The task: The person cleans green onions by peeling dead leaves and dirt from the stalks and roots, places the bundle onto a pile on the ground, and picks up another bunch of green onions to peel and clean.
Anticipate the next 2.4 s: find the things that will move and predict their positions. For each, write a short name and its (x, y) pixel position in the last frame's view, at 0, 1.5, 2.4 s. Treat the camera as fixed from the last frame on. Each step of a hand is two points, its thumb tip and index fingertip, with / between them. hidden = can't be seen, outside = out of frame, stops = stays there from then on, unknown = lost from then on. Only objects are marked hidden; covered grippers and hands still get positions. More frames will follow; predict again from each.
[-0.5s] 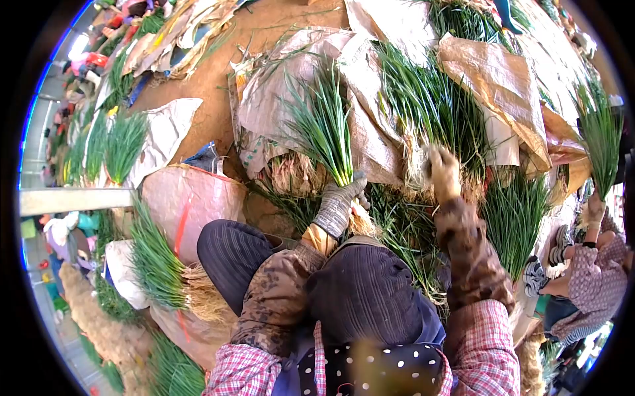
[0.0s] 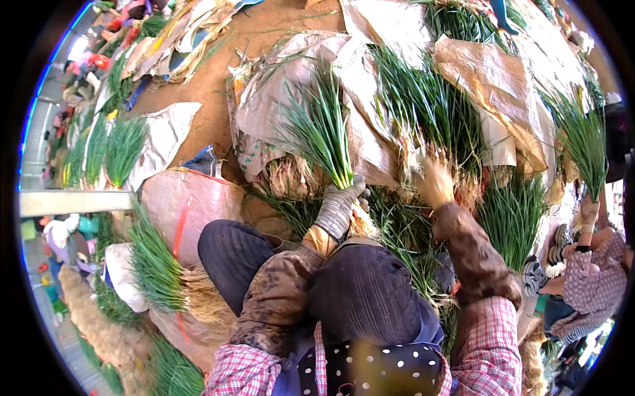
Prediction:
right hand: (414, 176)/(420, 165) (397, 219)/(401, 219) (401, 181)/(404, 177)

